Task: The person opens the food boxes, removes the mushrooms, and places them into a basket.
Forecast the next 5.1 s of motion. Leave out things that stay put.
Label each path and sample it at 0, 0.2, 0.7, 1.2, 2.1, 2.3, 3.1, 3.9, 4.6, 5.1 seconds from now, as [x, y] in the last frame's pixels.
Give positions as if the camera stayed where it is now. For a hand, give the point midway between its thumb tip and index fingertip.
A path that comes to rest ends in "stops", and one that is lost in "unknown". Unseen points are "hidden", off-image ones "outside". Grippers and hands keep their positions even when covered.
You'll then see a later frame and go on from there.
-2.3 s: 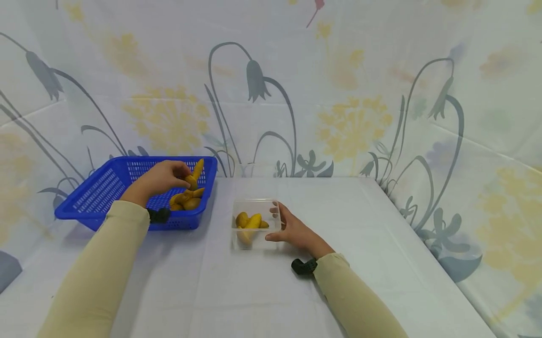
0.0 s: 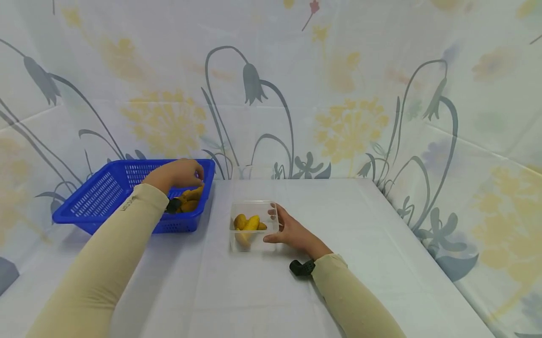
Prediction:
yellow mushroom with wide cap: [249, 228] [249, 228] [249, 228] [249, 228] [249, 228] [249, 228] [251, 226] [235, 206] [197, 181] [178, 181]
left hand: [207, 185] [217, 185] [241, 196] [257, 212] [262, 223] [261, 225] [263, 219] [243, 193] [201, 169] [185, 170]

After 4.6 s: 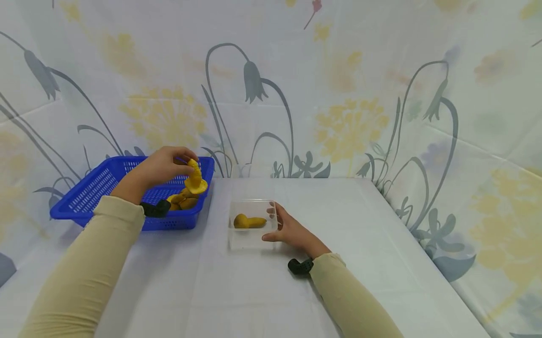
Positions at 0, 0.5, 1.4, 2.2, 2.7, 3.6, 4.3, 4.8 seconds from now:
yellow mushroom with wide cap: [196, 178] [177, 178] [153, 201] [151, 207] [153, 211] stops
left hand: [200, 166] [184, 168] [163, 195] [168, 205] [171, 208] [200, 195] [245, 202] [259, 214]

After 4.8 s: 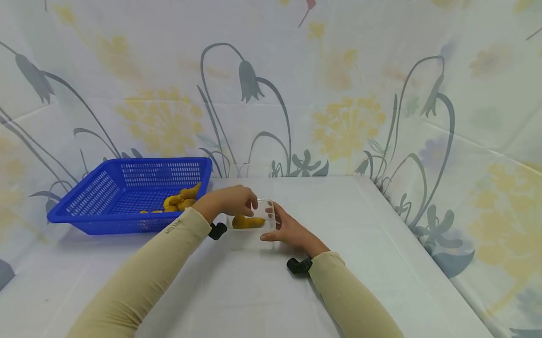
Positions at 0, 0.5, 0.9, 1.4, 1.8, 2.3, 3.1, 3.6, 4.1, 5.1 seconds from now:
yellow mushroom with long stem: [248, 222] [248, 222] [250, 223] [251, 223] [249, 218] [242, 205] [196, 184] [172, 186] [157, 194] [157, 199]
left hand: [257, 214] [251, 221] [248, 226] [251, 226] [248, 222] [238, 208] [192, 185] [169, 187] [156, 194] [157, 206]

